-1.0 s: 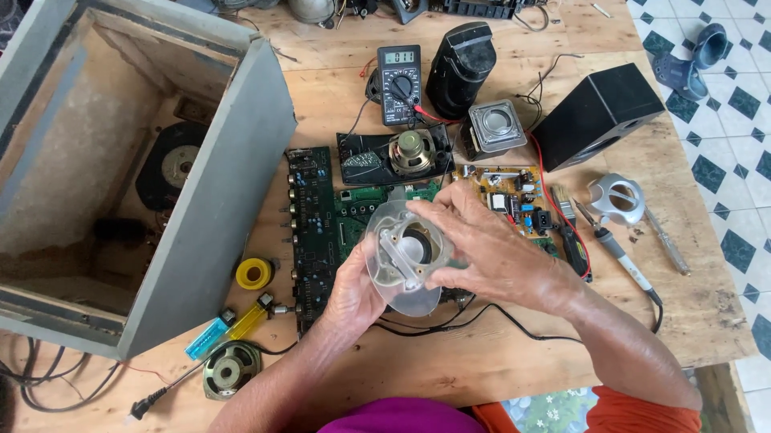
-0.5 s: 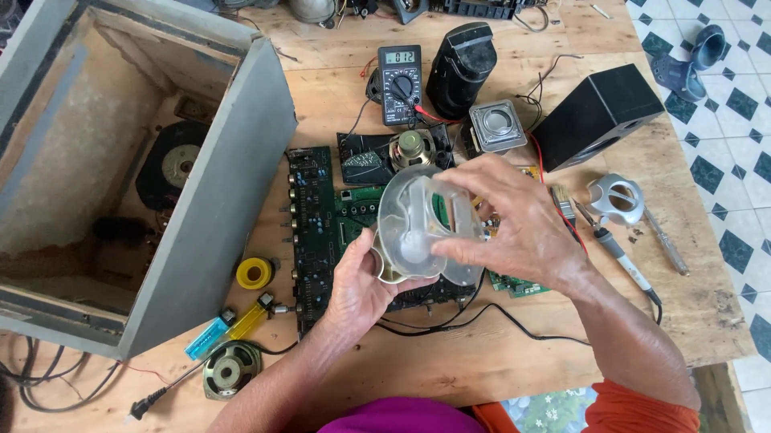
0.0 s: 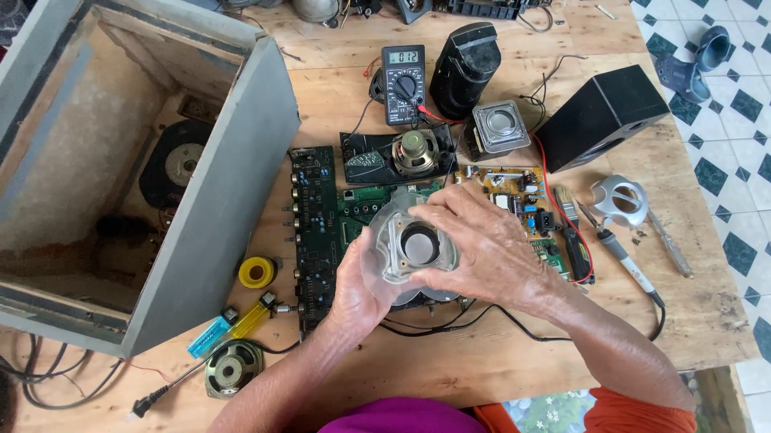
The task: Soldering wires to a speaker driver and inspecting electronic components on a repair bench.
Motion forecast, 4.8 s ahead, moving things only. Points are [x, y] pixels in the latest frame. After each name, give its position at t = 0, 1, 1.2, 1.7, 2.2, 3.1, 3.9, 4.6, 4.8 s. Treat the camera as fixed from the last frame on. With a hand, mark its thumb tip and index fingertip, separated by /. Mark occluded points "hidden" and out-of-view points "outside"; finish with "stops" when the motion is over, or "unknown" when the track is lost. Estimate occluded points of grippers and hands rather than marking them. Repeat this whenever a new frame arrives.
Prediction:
translucent plastic speaker housing: [411, 245] [411, 253] [411, 252] [411, 251] [413, 251] [412, 256] [423, 255] stops
small silver-cone speaker driver: [418, 247] [421, 250] [421, 249] [420, 249] [416, 252] [411, 269] [423, 271] [426, 267] [427, 265]
left hand: [367, 229]/[401, 218] [369, 217]/[399, 223] [368, 217]/[402, 220] [376, 231]/[402, 216] [386, 249]/[391, 209] [412, 282]/[385, 209] [426, 287]/[399, 212] [426, 283]/[402, 217] [426, 282]/[402, 220]
right hand: [414, 274]/[413, 212] [412, 279]/[413, 221] [413, 277]/[412, 218] [412, 278]/[411, 214] [412, 281]/[425, 209] [428, 272]/[424, 209] [434, 272]/[427, 210] [440, 264]/[435, 208] [447, 262]/[438, 212]

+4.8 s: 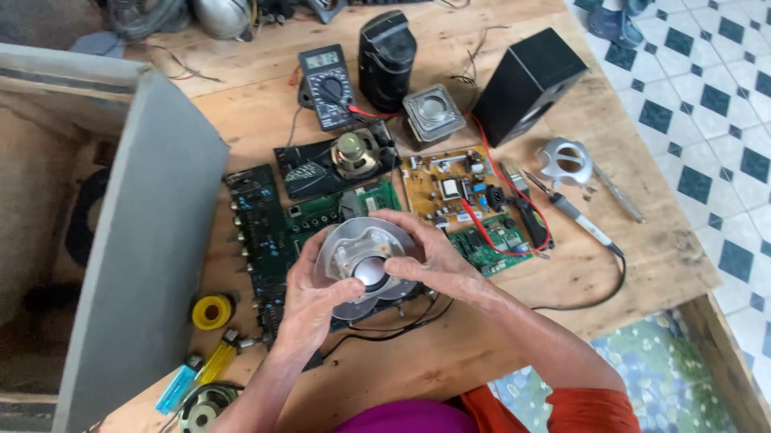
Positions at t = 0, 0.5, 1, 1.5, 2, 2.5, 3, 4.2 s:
translucent plastic speaker housing: [365, 262] [362, 260] [369, 261] [369, 264] [362, 273] [359, 279] [348, 289] [333, 290]
small silver-cone speaker driver: [370, 271] [360, 267] [366, 267] [371, 271] [365, 282] [364, 292] [353, 307] [339, 308]
left hand: [372, 288]/[340, 229] [350, 278]/[337, 222] [359, 279]/[345, 226] [364, 284]/[343, 231] [352, 298]/[333, 237] [354, 312]/[327, 242] [340, 329]/[316, 251] [335, 332]/[291, 261]
right hand: [385, 265]/[371, 214] [636, 215]/[632, 211] [619, 195]/[609, 190] [593, 189]/[588, 185] [596, 187]/[595, 180] [614, 175]/[614, 168] [445, 237]/[438, 236] [374, 314]/[377, 294]

